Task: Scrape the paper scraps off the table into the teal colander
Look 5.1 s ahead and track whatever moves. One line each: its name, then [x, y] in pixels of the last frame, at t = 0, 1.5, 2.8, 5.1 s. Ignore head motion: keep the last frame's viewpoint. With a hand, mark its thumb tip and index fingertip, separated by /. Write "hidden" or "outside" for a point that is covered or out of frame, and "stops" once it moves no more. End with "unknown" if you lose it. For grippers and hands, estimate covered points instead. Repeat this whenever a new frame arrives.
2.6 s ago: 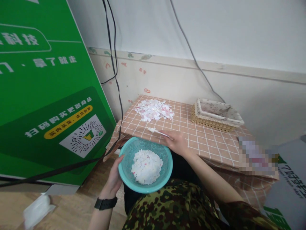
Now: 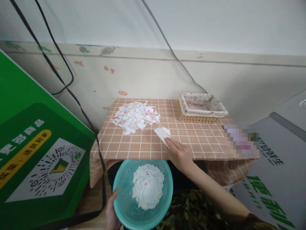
teal plastic colander: [143, 192] [151, 191] [151, 190] [148, 196]
flat white scraper card: [163, 136] [177, 126] [176, 130] [186, 124]
left hand: [119, 191]/[121, 189] [127, 188]/[130, 185] [126, 186]/[129, 184] [124, 198]/[127, 196]
right hand: [172, 147]/[164, 140] [180, 129]/[178, 128] [181, 130]/[180, 130] [190, 123]/[187, 123]

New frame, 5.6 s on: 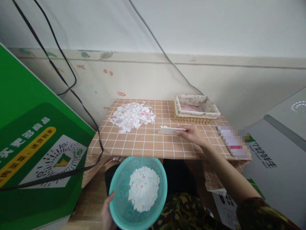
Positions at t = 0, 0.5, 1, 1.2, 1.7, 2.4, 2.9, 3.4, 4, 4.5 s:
teal plastic colander: [138, 192] [140, 189] [139, 184] stops
flat white scraper card: [172, 131] [173, 121] [165, 125] [160, 123] [160, 126] [161, 129] [161, 131] [153, 130] [155, 131] [152, 129]
left hand: [117, 194]/[119, 192] [119, 189]/[121, 187] stops
right hand: [177, 130]/[177, 131] [177, 122]/[175, 121] [170, 126]/[169, 125] [165, 127]/[163, 125] [164, 126]/[164, 125] [165, 130]/[165, 129] [164, 130]/[164, 131] [157, 129]/[157, 129] [159, 129]/[159, 129] [156, 128]/[157, 129]

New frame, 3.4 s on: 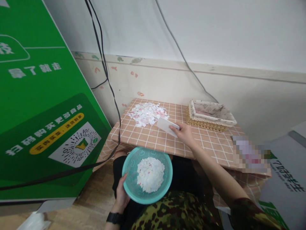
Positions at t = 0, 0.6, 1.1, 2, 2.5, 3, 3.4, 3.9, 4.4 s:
flat white scraper card: [168, 127] [170, 128] [168, 126] [180, 132] [176, 127] [172, 127] [179, 129] [181, 130] [178, 133]
right hand: [173, 126]/[172, 127] [175, 126]/[174, 127] [172, 124]/[172, 127] [184, 130]/[184, 131] [180, 127]/[179, 128] [177, 127]/[176, 128] [183, 129]/[182, 131] [184, 130]/[184, 133] [182, 133]/[181, 134]

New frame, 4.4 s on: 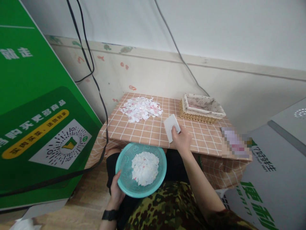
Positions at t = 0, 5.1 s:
teal plastic colander: [141, 169] [149, 165]
flat white scraper card: [172, 127] [168, 132]
right hand: [175, 127]/[174, 128] [175, 136]/[173, 133]

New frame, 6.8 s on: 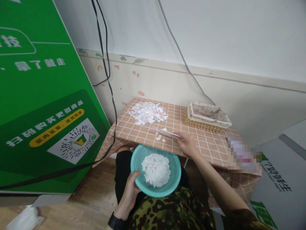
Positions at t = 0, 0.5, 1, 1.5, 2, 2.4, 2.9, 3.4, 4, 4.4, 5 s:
teal plastic colander: [156, 171] [155, 169] [154, 169] [155, 169] [153, 169] [148, 170] [147, 170] stops
flat white scraper card: [169, 135] [167, 141] [178, 130] [166, 147] [171, 132] [160, 127] [154, 124] [154, 125] [151, 124] stops
left hand: [141, 170]/[142, 167] [139, 169]/[140, 167] [139, 169]/[141, 167] [139, 169]/[139, 163] [135, 169]/[137, 166] [131, 171]/[134, 168] [129, 169]/[133, 167] stops
right hand: [176, 137]/[172, 135] [174, 144]/[168, 141] [182, 134]/[179, 131] [175, 150]/[169, 146] [176, 137]/[173, 134] [165, 129]/[162, 127] [159, 125]/[156, 123] [157, 125]/[155, 124] [154, 125]/[153, 124] stops

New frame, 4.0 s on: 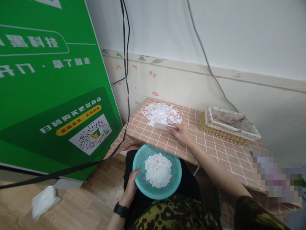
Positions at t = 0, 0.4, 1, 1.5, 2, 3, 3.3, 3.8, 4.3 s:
flat white scraper card: [165, 127] [165, 127] [164, 126] [159, 127] [162, 127] [159, 127] [141, 134] [154, 138] [179, 134]
right hand: [169, 128]/[167, 126] [168, 127]/[166, 126] [168, 127]/[167, 126] [164, 128]/[161, 127] [167, 127]/[165, 127] [165, 128]/[162, 128] [147, 143]/[140, 136] [158, 148]/[152, 141] [185, 143]/[180, 135]

